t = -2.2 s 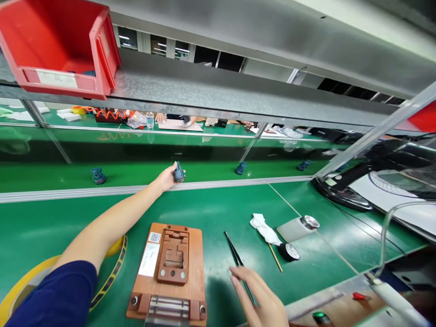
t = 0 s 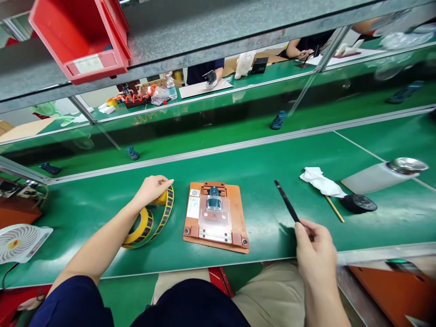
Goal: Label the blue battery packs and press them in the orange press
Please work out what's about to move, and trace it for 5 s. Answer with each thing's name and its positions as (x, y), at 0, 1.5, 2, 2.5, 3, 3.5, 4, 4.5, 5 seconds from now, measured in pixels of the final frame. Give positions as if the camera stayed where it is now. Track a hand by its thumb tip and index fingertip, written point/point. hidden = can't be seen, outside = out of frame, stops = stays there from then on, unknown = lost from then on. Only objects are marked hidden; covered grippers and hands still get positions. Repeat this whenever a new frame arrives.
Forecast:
black tweezers: (289, 205) (244, 177) (241, 179) (241, 180) (241, 179) (239, 179) (238, 177) (245, 175) (268, 200)
yellow label roll: (138, 226) (133, 224) stops
clear hinged jig lid: (215, 218) (215, 218) (215, 218) (215, 218) (215, 218) (215, 218) (215, 218) (216, 218) (222, 259)
left hand: (176, 181)/(169, 188) (178, 185)/(170, 176) (214, 251)/(217, 229) (212, 244)/(217, 228) (212, 243)/(217, 228) (210, 242)/(218, 227) (215, 242)/(217, 218) (221, 243)/(221, 208) (214, 264)/(218, 272)
right hand: (297, 222)/(297, 220) (224, 185)/(229, 184) (226, 188)/(229, 187) (226, 189)/(229, 188) (226, 189)/(230, 187) (225, 188)/(229, 187) (224, 188)/(227, 187) (234, 179)/(237, 180) (270, 210)/(269, 203)

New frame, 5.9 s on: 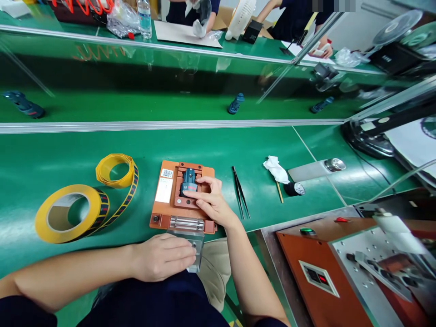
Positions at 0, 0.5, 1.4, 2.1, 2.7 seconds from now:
blue battery pack: (189, 182) (188, 183) (226, 208) (205, 203) (246, 205)
clear hinged jig lid: (187, 251) (185, 258) (182, 264) stops
left hand: (184, 263)/(195, 259) (183, 266)/(203, 267) (232, 191)/(229, 174) (215, 179)/(209, 186) (234, 190)/(233, 176)
right hand: (195, 197)/(184, 192) (182, 195)/(197, 187) (238, 197)/(224, 201) (206, 205)/(199, 200) (224, 218)/(250, 197)

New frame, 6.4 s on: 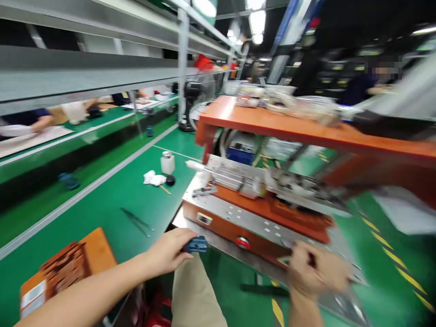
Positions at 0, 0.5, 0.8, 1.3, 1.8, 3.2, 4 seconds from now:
blue battery pack: (196, 244) (190, 239) (189, 236) (191, 235) (192, 237) (190, 236) (194, 237)
left hand: (194, 256)/(200, 240) (188, 245)/(192, 231) (187, 243)/(190, 229) (188, 242)/(191, 228) (188, 244)/(193, 229) (186, 242)/(191, 228) (190, 244)/(196, 229)
right hand: (298, 238)/(299, 242) (311, 249)/(306, 250) (314, 250)/(308, 251) (312, 250)/(309, 251) (311, 249)/(307, 251) (312, 251)/(307, 250) (301, 206)/(304, 198)

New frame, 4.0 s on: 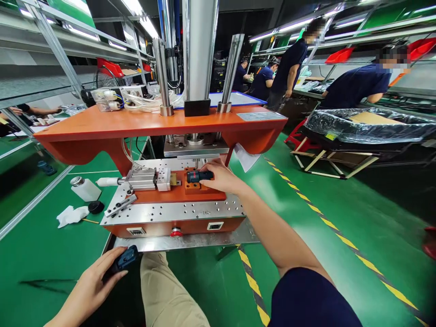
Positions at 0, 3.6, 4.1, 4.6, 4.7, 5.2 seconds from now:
left hand: (123, 269)/(126, 248) outside outside unknown
right hand: (202, 180)/(201, 173) outside outside outside outside (47, 301)/(62, 274)

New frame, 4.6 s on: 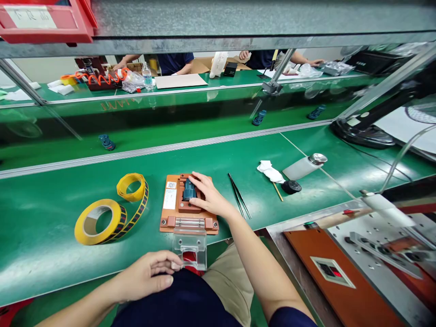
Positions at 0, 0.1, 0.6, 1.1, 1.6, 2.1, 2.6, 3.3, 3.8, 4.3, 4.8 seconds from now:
black tweezers: (238, 195) (238, 195) (237, 194) (236, 194) (236, 192) (257, 183) (194, 175) (181, 164) (214, 172) stops
clear hinged jig lid: (189, 252) (192, 254) (191, 208) stops
left hand: (172, 283)/(182, 269) (166, 264)/(182, 258) (175, 193)/(177, 188) (112, 233)/(107, 220) (145, 167)/(147, 162) (137, 169)/(134, 160) (135, 186)/(131, 181) (143, 180)/(145, 184) (153, 182)/(146, 170) (187, 234)/(193, 215) (187, 232)/(192, 215)
right hand: (190, 199)/(189, 177) (201, 191)/(201, 177) (235, 201)/(241, 194) (237, 203)/(240, 197) (241, 203)/(240, 200) (252, 195)/(251, 189) (175, 183)/(180, 176) (163, 174)/(169, 171) (202, 177)/(205, 177) stops

